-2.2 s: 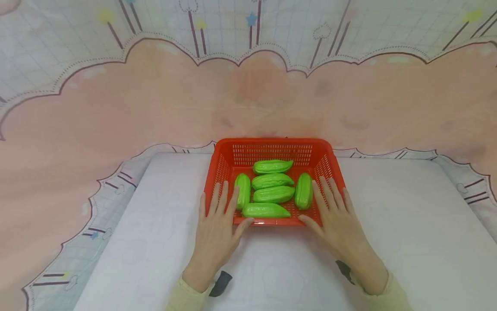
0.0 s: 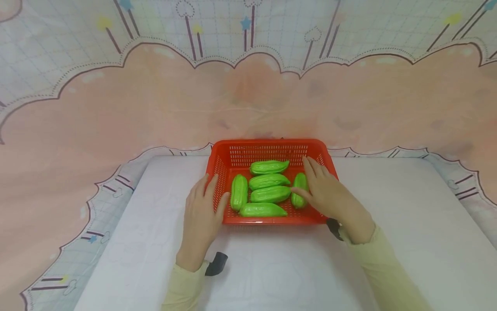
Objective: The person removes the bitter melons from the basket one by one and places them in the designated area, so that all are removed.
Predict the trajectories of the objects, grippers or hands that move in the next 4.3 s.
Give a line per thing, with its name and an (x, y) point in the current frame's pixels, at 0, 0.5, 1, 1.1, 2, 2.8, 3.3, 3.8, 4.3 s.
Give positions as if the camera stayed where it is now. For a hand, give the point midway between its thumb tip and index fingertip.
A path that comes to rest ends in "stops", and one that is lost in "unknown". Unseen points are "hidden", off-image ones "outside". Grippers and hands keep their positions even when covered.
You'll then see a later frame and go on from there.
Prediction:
left hand: (217, 184) (212, 183) (208, 184) (207, 184) stops
right hand: (293, 175) (291, 174) (290, 172) (290, 171) (289, 172) (290, 182) (288, 186) stops

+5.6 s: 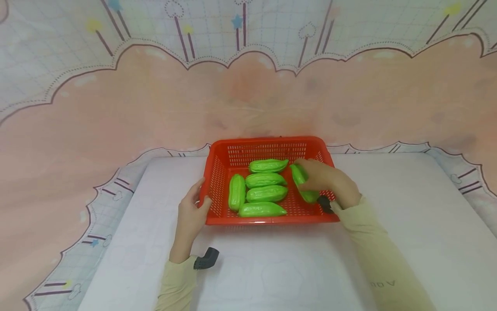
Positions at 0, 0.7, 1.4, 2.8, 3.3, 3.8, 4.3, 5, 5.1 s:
green bitter melon: (304, 183) (311, 181) (318, 174) (342, 166) (347, 166) (346, 167) (345, 169) stops
right hand: (291, 176) (299, 173) (307, 167) (331, 159) (335, 158) (335, 160) (334, 162) stops

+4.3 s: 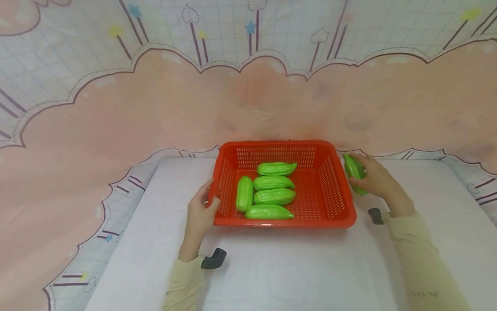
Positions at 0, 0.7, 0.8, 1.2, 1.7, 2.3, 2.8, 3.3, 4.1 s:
right hand: (343, 166) (344, 169) (343, 169) (344, 170) (346, 169) (345, 167) (339, 162) (337, 158) (325, 155)

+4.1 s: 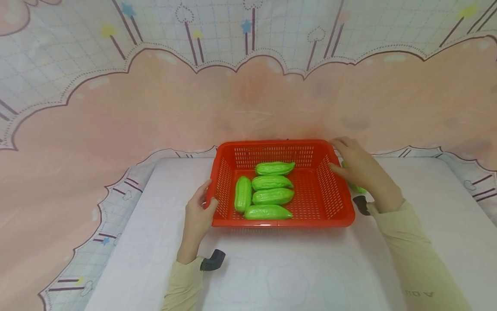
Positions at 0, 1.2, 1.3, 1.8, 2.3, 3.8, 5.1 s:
right hand: (323, 154) (296, 158) (295, 158) (288, 159) (280, 161) (269, 167) (270, 166)

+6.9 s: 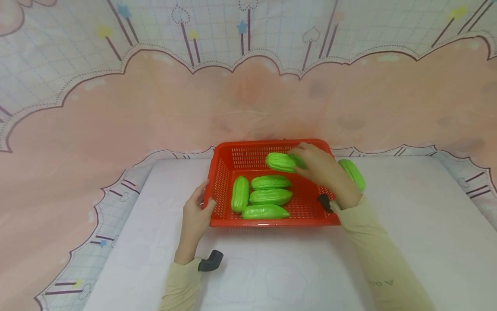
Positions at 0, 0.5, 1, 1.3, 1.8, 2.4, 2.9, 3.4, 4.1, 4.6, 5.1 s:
green bitter melon: (285, 162) (294, 161) (303, 161) (309, 161) (317, 161) (331, 162) (338, 163) (345, 164) (357, 165) (363, 165) (367, 167)
right hand: (285, 163) (293, 163) (304, 163) (309, 164) (317, 164) (331, 163) (340, 165) (347, 166) (356, 168) (363, 167) (367, 168)

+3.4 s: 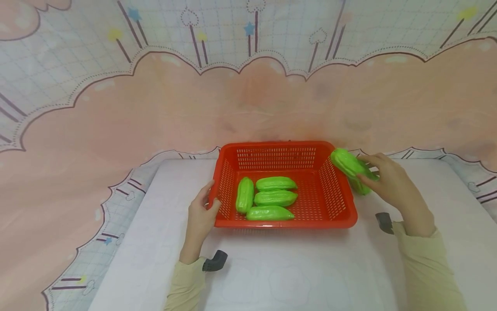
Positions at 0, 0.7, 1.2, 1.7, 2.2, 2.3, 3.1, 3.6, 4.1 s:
green bitter melon: (352, 165) (364, 166) (370, 166) (374, 169) (375, 171) (375, 172) (376, 175) (376, 174) (371, 172)
right hand: (353, 168) (362, 170) (369, 169) (373, 171) (375, 174) (375, 175) (376, 176) (375, 175) (372, 171)

